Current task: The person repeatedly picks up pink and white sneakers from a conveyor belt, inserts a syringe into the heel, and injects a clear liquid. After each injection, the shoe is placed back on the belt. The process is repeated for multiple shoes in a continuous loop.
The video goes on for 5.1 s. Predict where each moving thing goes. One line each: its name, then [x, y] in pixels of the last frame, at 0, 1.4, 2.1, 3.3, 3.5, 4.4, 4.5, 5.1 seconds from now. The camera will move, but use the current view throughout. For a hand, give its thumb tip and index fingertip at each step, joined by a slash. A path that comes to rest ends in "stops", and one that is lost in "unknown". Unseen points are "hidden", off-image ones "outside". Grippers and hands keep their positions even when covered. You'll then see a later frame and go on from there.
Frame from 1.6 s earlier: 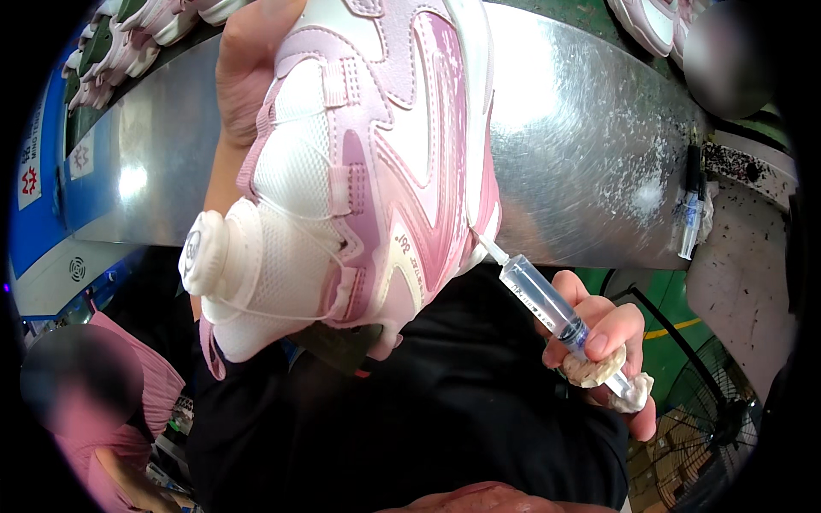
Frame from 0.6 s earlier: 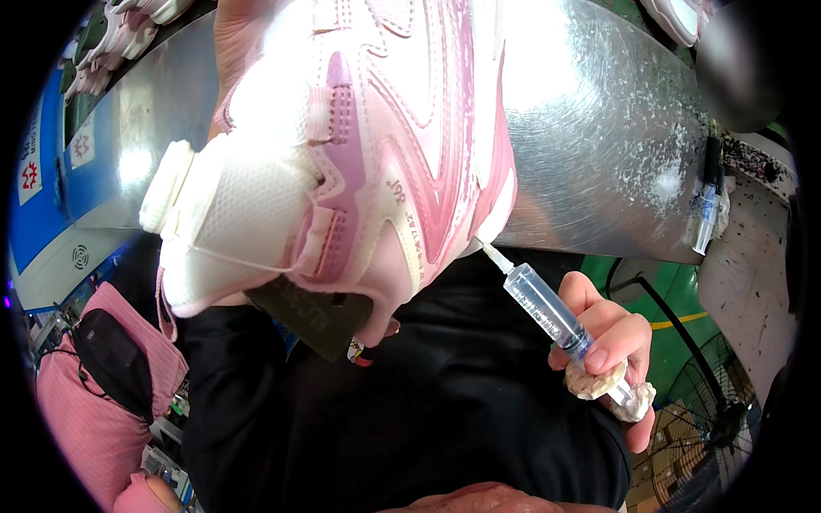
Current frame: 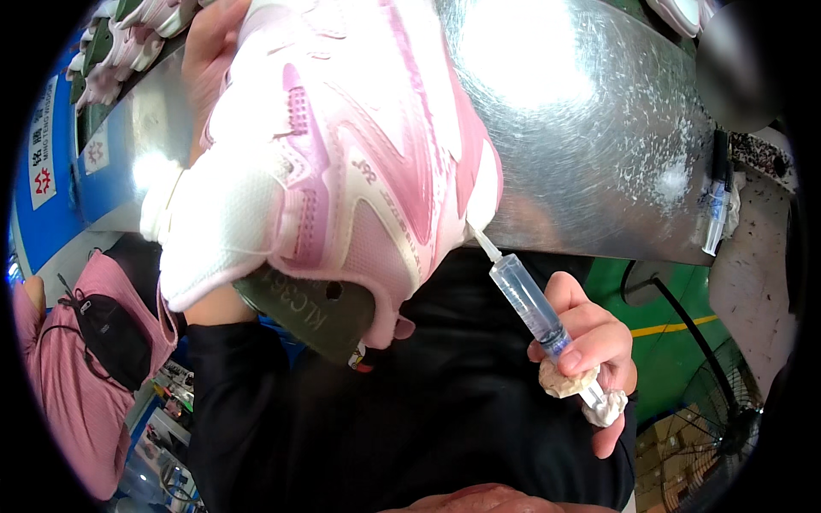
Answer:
clear syringe with padded plunger: [544, 326] [488, 316] [556, 421] [580, 384] [567, 369] [663, 195] [658, 204] [669, 259]
pink and white sneaker: [336, 167] [337, 185] [372, 200] [416, 139] [409, 131] outside outside outside
left hand: [229, 43]/[289, 28] [353, 330]/[388, 259] [433, 327]/[485, 292] [543, 253]/[593, 238] [548, 236]/[598, 218] [415, 51]/[418, 13] outside outside
right hand: [606, 459]/[556, 363] [539, 493]/[491, 358] outside/[547, 487] [489, 464]/[531, 422] [484, 441]/[521, 405] [573, 275]/[652, 200] [572, 298]/[648, 219] [605, 335]/[658, 273]

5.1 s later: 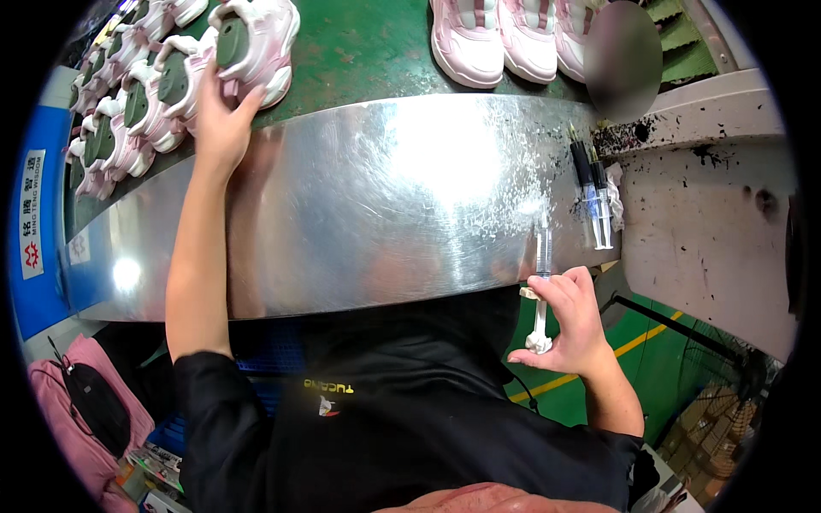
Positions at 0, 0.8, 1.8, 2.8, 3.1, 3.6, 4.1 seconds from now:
clear syringe with padded plunger: [543, 269] [530, 289] [385, 296] [356, 269] [386, 271] [408, 272] [433, 315]
pink and white sneaker: [255, 46] [283, 200] [208, 275] [201, 274] [217, 259] [242, 235] [270, 245]
left hand: [263, 83]/[218, 58] [227, 222]/[200, 154] [257, 262]/[226, 153] [254, 264]/[222, 154] [247, 243]/[224, 140] [209, 202]/[228, 135] [192, 177]/[231, 138]
right hand: [510, 352]/[531, 284] [501, 368]/[526, 292] [617, 505]/[377, 369] [574, 500]/[352, 320] [579, 463]/[390, 309] [559, 410]/[428, 295] [544, 423]/[454, 339]

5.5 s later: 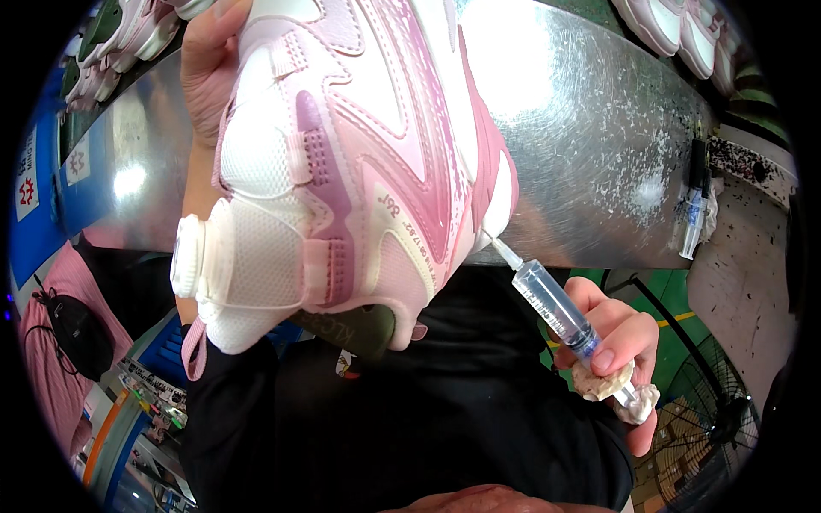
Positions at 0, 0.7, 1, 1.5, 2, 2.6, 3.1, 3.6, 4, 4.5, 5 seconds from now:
clear syringe with padded plunger: [570, 326] [566, 317] [554, 308] [545, 300] [504, 262] [487, 287] [506, 367] [562, 425] [584, 431] [591, 422] [564, 381]
pink and white sneaker: [353, 167] [355, 161] [359, 154] [356, 154] [329, 182] [337, 195] [335, 214] [375, 217] [393, 210] [419, 200] [430, 145]
left hand: [183, 5]/outside [201, 4]/outside outside [193, 39]/[273, 21] [181, 191]/[230, 139] [305, 331]/[325, 246] [365, 346]/[408, 274] [435, 338]/[475, 313] unknown
right hand: [640, 457]/[592, 366] [639, 447]/[590, 355] [626, 442]/[576, 352] [604, 428]/[563, 333] [545, 416]/[517, 293] [517, 446]/[491, 324] outside/[510, 415] outside/[553, 481] outside/[563, 479] outside/[561, 464] [487, 447]/[528, 410]

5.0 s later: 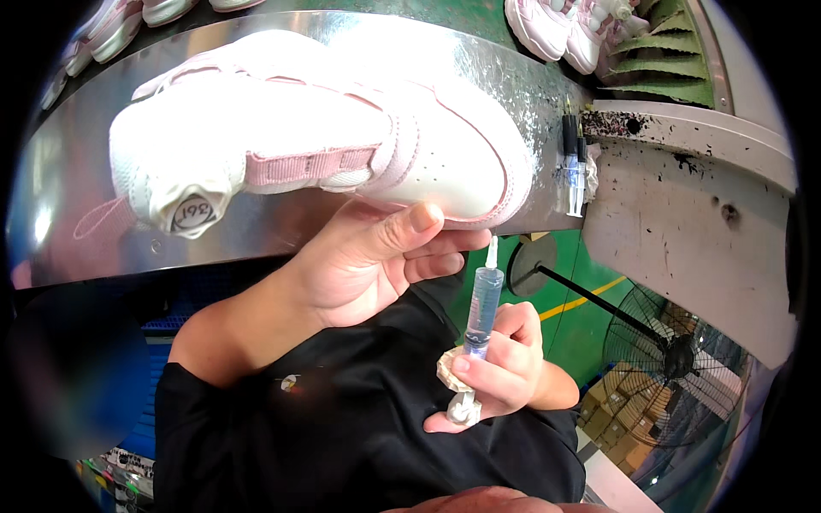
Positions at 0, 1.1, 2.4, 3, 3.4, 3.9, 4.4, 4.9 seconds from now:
clear syringe with padded plunger: [480, 326] [515, 161] [522, 217] [504, 244] [556, 216] [539, 200] [525, 181] [505, 163]
pink and white sneaker: [321, 135] outside outside stops
pink and white sneaker: hidden outside [213, 78] [216, 86] [283, 122] [287, 170] [279, 167] [265, 158]
left hand: [427, 205]/[469, 193] outside [165, 164]/[118, 109] outside [185, 70]/outside [278, 162]/[298, 1] [273, 166]/outside [255, 146]/outside
right hand: [431, 413]/[453, 356] [457, 229]/[509, 158] [472, 285]/[516, 210] [457, 319]/[500, 233] [629, 382]/[580, 221] [715, 380]/[652, 259] [722, 378]/[636, 237] [704, 377]/[605, 213]

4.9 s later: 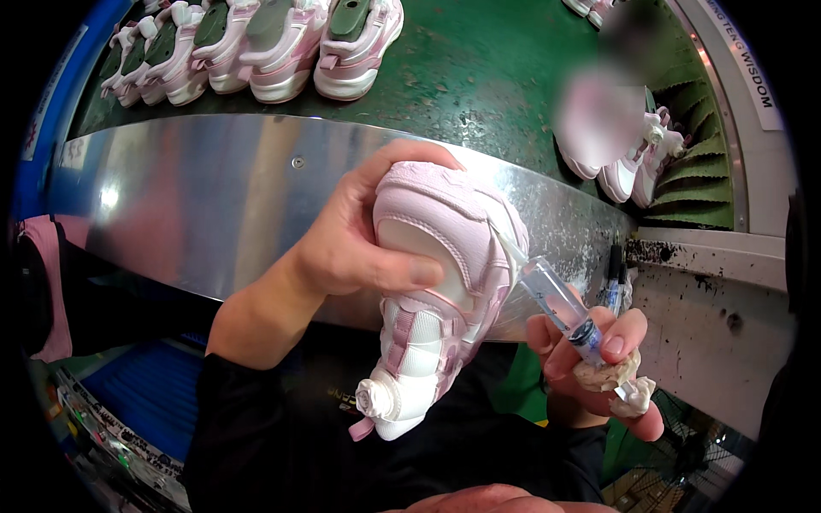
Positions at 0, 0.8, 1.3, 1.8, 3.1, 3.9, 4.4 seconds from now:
clear syringe with padded plunger: [572, 321] [541, 335] [527, 365] [524, 373] [524, 376] [504, 366] [479, 347]
pink and white sneaker: [439, 289] [421, 263] [412, 269] [408, 270] [396, 271] [412, 274] [355, 270]
left hand: [431, 277]/[455, 164] [391, 204]/[427, 145] [355, 160]/[408, 146] [340, 141]/[377, 140] [344, 120]/[385, 124] [355, 158]/[394, 172] [281, 304]/[271, 246]
right hand: [665, 438]/[611, 354] [619, 437]/[566, 362] [596, 448]/[547, 384] [590, 454]/[539, 391] [590, 445]/[539, 390] [552, 446]/[517, 384] [508, 441]/[488, 365]

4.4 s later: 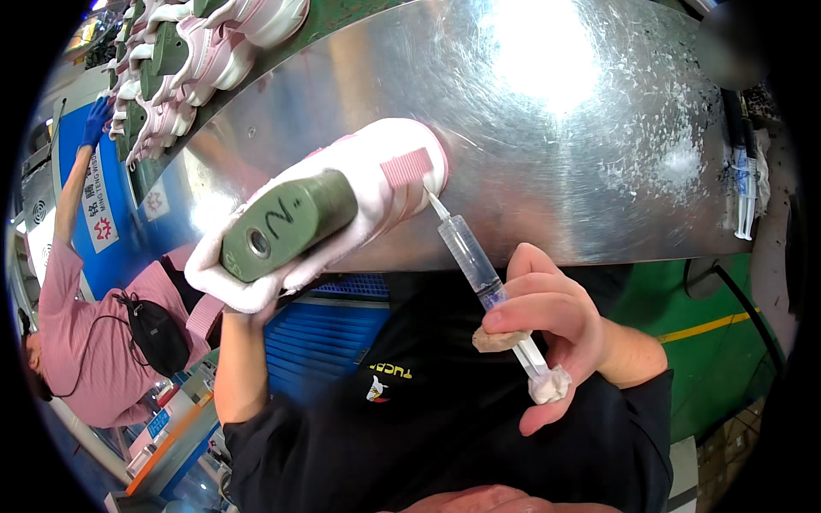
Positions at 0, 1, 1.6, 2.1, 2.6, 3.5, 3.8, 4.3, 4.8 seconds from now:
clear syringe with padded plunger: [486, 286] [487, 384] [572, 441] [587, 443] [587, 433] [665, 229] [655, 160] [662, 163] [661, 184]
pink and white sneaker: [318, 212] [356, 232] [396, 231] [413, 227] [409, 218] [315, 225] [342, 47] hidden hidden
left hand: [278, 264]/[247, 220] [403, 348]/[438, 283] [470, 331]/[514, 307] [506, 308]/[547, 280] [509, 285]/[560, 261] [357, 321]/[387, 247] [345, 143]/[347, 97] outside outside
right hand: [523, 436]/[488, 322] outside/[476, 436] outside/[531, 502] outside/[535, 496] outside/[538, 465] [575, 338]/[657, 248] [580, 259]/[643, 168] [584, 269]/[653, 178] [595, 302]/[658, 185]

